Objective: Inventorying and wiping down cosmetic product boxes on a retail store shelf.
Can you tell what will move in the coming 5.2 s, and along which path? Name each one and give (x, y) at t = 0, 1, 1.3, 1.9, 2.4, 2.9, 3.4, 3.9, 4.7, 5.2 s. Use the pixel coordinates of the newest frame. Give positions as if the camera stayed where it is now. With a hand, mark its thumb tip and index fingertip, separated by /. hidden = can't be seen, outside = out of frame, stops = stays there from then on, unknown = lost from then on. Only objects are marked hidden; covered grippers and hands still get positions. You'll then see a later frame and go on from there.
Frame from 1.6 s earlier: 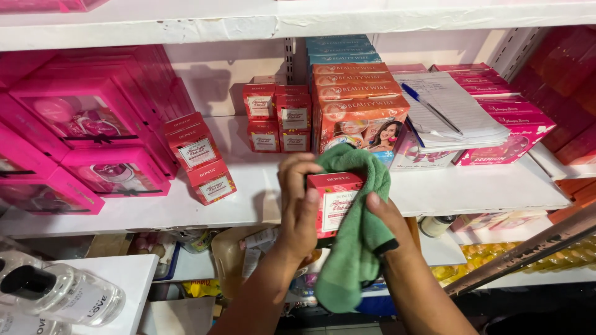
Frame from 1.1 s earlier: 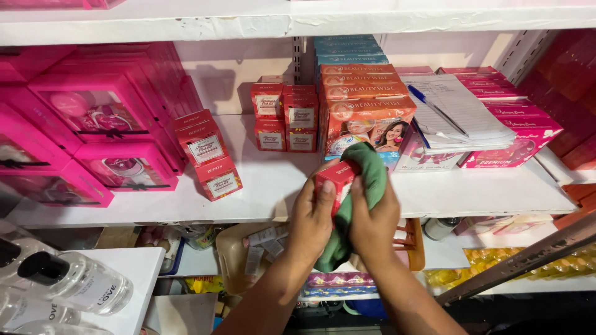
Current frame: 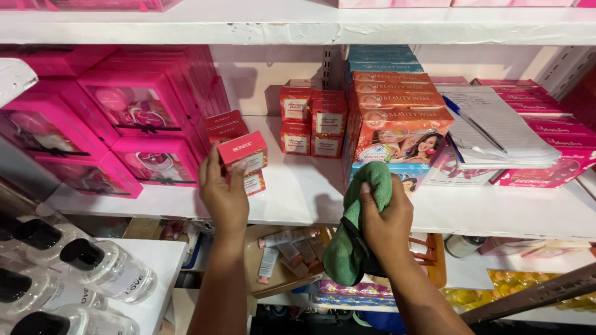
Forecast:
green and grey cleaning cloth: (356, 223) (346, 219) (362, 218) (366, 220) (346, 209) (347, 222) (376, 244) (375, 243) (373, 256) (348, 211)
small red Bonita box: (295, 140) (295, 140) (297, 137) (300, 141) (328, 178) (338, 181) (354, 213) (363, 209) (363, 212) (318, 190)
left hand: (244, 163)/(220, 142) (247, 155)/(230, 133) (299, 147)/(287, 122) (303, 156)/(286, 146) (322, 187)/(316, 183) (331, 189)/(340, 170) (330, 191)/(346, 190) (336, 185)/(348, 176) (361, 196)/(359, 179) (306, 209)/(310, 176)
right hand: (365, 184)/(372, 180) (356, 180)/(361, 174) (374, 178)/(377, 175) (380, 182)/(383, 177) (346, 208)/(364, 178) (341, 231)/(364, 183) (394, 196)/(371, 173) (405, 196)/(381, 186) (400, 187)/(393, 182) (350, 205)/(364, 180)

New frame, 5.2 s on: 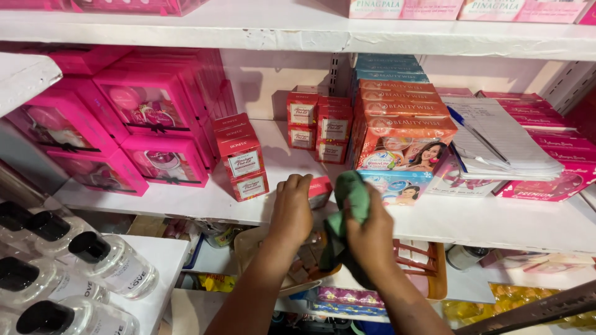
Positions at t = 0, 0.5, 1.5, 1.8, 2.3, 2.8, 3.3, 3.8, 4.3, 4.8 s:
green and grey cleaning cloth: (346, 212) (331, 248) (331, 235) (326, 230) (323, 221) (324, 221) (326, 217) (326, 224) (337, 219) (331, 227)
small red Bonita box: (319, 191) (301, 156) (279, 147) (273, 144) stops
small red Bonita box: (302, 110) (302, 110) (302, 110) (302, 110) (302, 110) (298, 108) (306, 107) (304, 113) (312, 144) (334, 149)
small red Bonita box: (301, 137) (301, 137) (301, 137) (302, 133) (303, 128) (297, 130) (302, 129) (307, 129) (320, 160) (326, 165)
left hand: (306, 209)/(311, 177) (306, 172)/(312, 151) (283, 153)/(284, 135) (300, 118)/(291, 109) (312, 141)/(285, 121) (322, 151)/(293, 124) (305, 136)/(283, 112) (308, 142)/(289, 125) (313, 175)/(293, 157) (305, 174)/(296, 149)
right hand: (349, 206)/(363, 182) (314, 214)/(324, 182) (317, 211)/(323, 178) (321, 206)/(328, 176) (319, 210)/(327, 179) (322, 210)/(327, 186) (323, 208)/(326, 188) (322, 210)/(326, 192) (333, 205)/(339, 187) (334, 208)/(342, 189)

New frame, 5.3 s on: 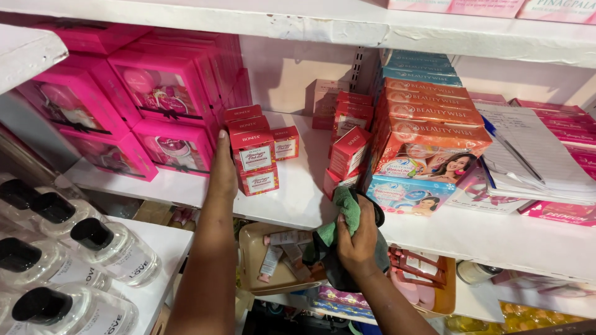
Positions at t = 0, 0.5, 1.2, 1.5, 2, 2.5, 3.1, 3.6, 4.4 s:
green and grey cleaning cloth: (337, 237) (338, 237) (379, 234) (390, 217) (397, 215) (395, 240) (403, 245) (384, 247) (384, 264)
small red Bonita box: (350, 152) (350, 152) (356, 148) (360, 170) (374, 193) (375, 211) (363, 198) (381, 199) (377, 217)
left hand: (217, 133)/(237, 123) (228, 135)/(214, 121) (355, 164)/(343, 145) (360, 189)/(347, 168) (366, 199)/(373, 173) (353, 200)/(375, 181) (334, 184)/(359, 171) (371, 197)/(385, 188) (340, 185)/(350, 179)
right hand: (342, 215)/(349, 195) (345, 215)/(352, 195) (415, 207)/(404, 197) (415, 216)/(409, 189) (400, 199)/(415, 173) (441, 200)/(406, 190) (454, 236)/(459, 192) (402, 206)/(422, 173) (396, 235)/(408, 180)

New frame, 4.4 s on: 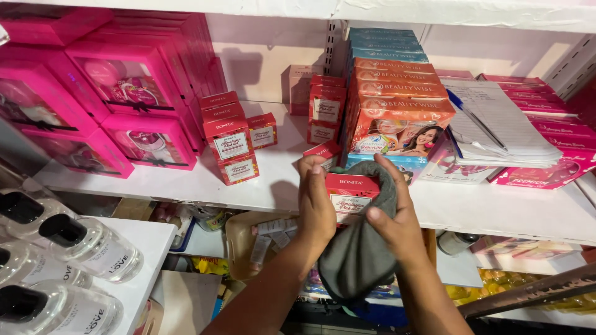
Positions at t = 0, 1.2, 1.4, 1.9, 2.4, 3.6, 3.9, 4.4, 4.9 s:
green and grey cleaning cloth: (359, 242) (338, 224) (333, 226) (331, 226) (329, 226) (349, 214) (301, 227) (260, 242) (293, 239)
small red Bonita box: (351, 197) (307, 134) hidden hidden hidden (260, 109) stops
small red Bonita box: (322, 154) (322, 154) (322, 154) (322, 154) (322, 154) (320, 162) (275, 184) (202, 178) (231, 206)
left hand: (314, 169)/(324, 163) (295, 125)/(297, 117) (282, 92)/(282, 86) (271, 100)/(269, 92) (276, 95)/(271, 92) (324, 177)/(318, 167) (307, 186)/(304, 187) (259, 191)/(266, 178) (247, 185)/(269, 193)
right hand: (367, 212)/(379, 159) (349, 192)/(366, 166) (343, 196)/(358, 168) (335, 202)/(346, 172) (333, 203)/(344, 172) (366, 181)/(383, 155) (307, 193)/(313, 159) (268, 200)/(283, 165) (292, 177)/(281, 158)

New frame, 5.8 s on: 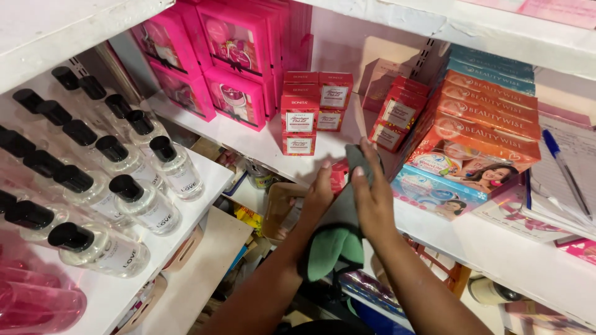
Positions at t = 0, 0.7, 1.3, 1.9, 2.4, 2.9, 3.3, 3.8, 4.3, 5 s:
green and grey cleaning cloth: (340, 219) (359, 209) (358, 212) (347, 205) (344, 201) (343, 198) (355, 213) (360, 226) (363, 230) (382, 230)
small red Bonita box: (338, 177) (349, 175) (344, 152) (343, 136) (330, 128) stops
left hand: (325, 162)/(351, 167) (343, 165)/(340, 166) (338, 164)/(328, 143) (330, 158)/(335, 133) (330, 159)/(333, 141) (321, 160)/(323, 140) (306, 152)/(263, 124) (342, 167)/(342, 148) (344, 164)/(348, 147) (396, 131)/(388, 93)
right hand: (358, 171)/(363, 144) (377, 164)/(381, 144) (376, 190)/(381, 165) (346, 167)/(369, 132) (337, 155)/(352, 122) (348, 166)/(359, 135) (358, 184)/(365, 150) (350, 196)/(355, 163) (347, 192)/(352, 160) (398, 204)/(409, 167)

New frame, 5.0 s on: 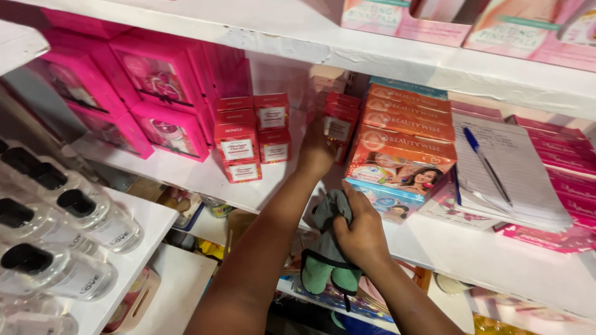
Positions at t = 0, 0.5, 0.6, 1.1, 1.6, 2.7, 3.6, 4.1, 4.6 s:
green and grey cleaning cloth: (330, 247) (343, 211) (347, 202) (304, 235) (294, 238) (290, 233) (299, 208) (291, 167) (295, 174)
small red Bonita box: (338, 125) (318, 142) (309, 156) (294, 186) (285, 196) (284, 197) (289, 156) (273, 127) (279, 123)
left hand: (335, 143)/(320, 109) (323, 154)/(304, 140) (315, 167)/(304, 154) (277, 191)/(293, 174) (269, 196)/(298, 193) (273, 189)/(285, 179) (266, 176)/(264, 166) (279, 168)/(277, 146) (279, 168)/(280, 147)
right hand: (341, 218)/(346, 180) (378, 200)/(390, 171) (382, 187)/(400, 163) (314, 172)/(321, 139) (304, 174)/(299, 152) (294, 208)/(304, 179) (294, 167)/(315, 140) (280, 131)/(292, 107) (290, 133)/(301, 125)

